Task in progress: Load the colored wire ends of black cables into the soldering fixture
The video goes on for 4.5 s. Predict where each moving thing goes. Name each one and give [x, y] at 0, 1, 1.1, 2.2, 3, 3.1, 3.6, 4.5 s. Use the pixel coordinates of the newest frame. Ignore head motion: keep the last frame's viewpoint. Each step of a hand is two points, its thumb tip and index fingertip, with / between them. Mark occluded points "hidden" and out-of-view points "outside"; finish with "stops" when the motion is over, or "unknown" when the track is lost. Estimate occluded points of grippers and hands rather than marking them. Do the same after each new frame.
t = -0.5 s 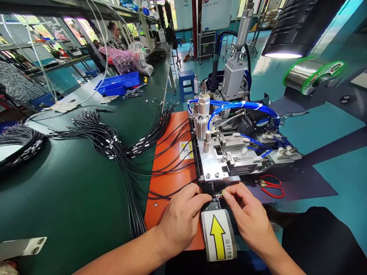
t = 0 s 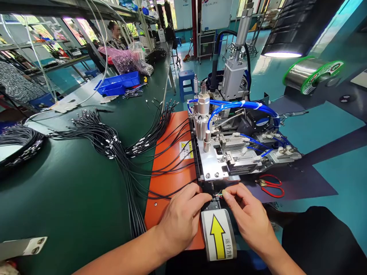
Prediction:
left hand: [200, 202]/[214, 201] [205, 207]/[220, 197] [205, 207]/[220, 196] [205, 207]/[220, 196] [206, 204]/[216, 200] stops
right hand: [225, 192]/[223, 200] [230, 199]/[224, 193] [230, 199]/[224, 193] [225, 194]/[222, 194] [223, 191]/[222, 199] [223, 191]/[223, 199] [224, 199]/[222, 202] [227, 195]/[226, 201]

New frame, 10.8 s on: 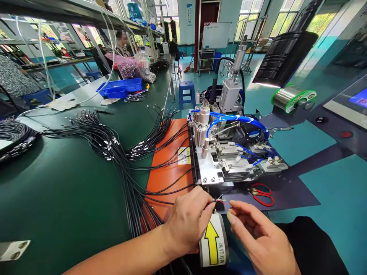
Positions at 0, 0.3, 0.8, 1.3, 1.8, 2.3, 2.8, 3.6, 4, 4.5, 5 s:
black cable with colored wire ends: [216, 201] [216, 202] [216, 202] [214, 208] [213, 211] [214, 211] [214, 211] [216, 222] [218, 222] [218, 224] [219, 232]
left hand: [211, 205]/[212, 208] [210, 207]/[210, 211] [210, 208]/[210, 211] [207, 214]/[209, 217] [207, 217]/[209, 219] [207, 217]/[210, 218] [207, 217]/[210, 219] [207, 221]/[212, 227] [207, 222]/[214, 227] [210, 223]/[214, 228] [212, 230]/[219, 234]
right hand: [232, 218]/[230, 206] [226, 210]/[224, 204] [226, 207]/[222, 203] [223, 211]/[217, 207] [219, 213]/[214, 210] [219, 213]/[215, 213] [219, 212]/[215, 214] [222, 223]/[222, 231] [228, 218]/[229, 229] [229, 224]/[224, 228] [230, 210]/[241, 230]

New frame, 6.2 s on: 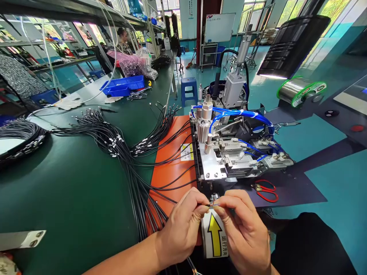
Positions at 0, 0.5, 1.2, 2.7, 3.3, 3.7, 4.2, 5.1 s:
black cable with colored wire ends: [210, 205] [226, 227] [219, 209] [217, 210] [216, 210] [217, 209] [217, 210] [215, 200]
left hand: [204, 208]/[210, 213] [216, 229]/[229, 228] [212, 215]/[217, 216] [210, 214]/[214, 217] [210, 213]/[214, 217] [210, 213]/[214, 217] [211, 215]/[217, 218] [205, 205]/[215, 202]
right hand: [221, 208]/[217, 209] [227, 217]/[236, 232] [233, 203]/[231, 213] [228, 204]/[226, 217] [225, 203]/[226, 217] [226, 203]/[227, 220] [224, 204]/[232, 221] [226, 196]/[226, 207]

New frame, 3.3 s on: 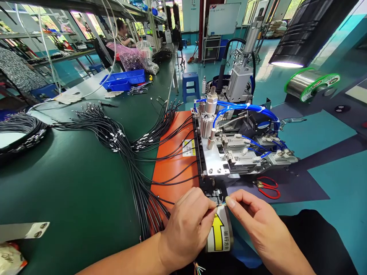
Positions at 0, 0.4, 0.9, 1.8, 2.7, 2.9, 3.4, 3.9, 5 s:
black cable with colored wire ends: [218, 205] [219, 205] [219, 206] [217, 196] [216, 192] stops
left hand: [212, 208]/[216, 212] [212, 208]/[216, 213] [213, 210]/[219, 214] [207, 201]/[217, 198] [203, 197]/[214, 194] [205, 197]/[215, 194] stops
right hand: [228, 198]/[227, 212] [229, 199]/[229, 216] [227, 200]/[234, 216] [228, 191]/[228, 203] [225, 190]/[223, 198] [225, 190]/[223, 199] [225, 190]/[224, 198] [225, 191]/[224, 198] [227, 191]/[223, 194]

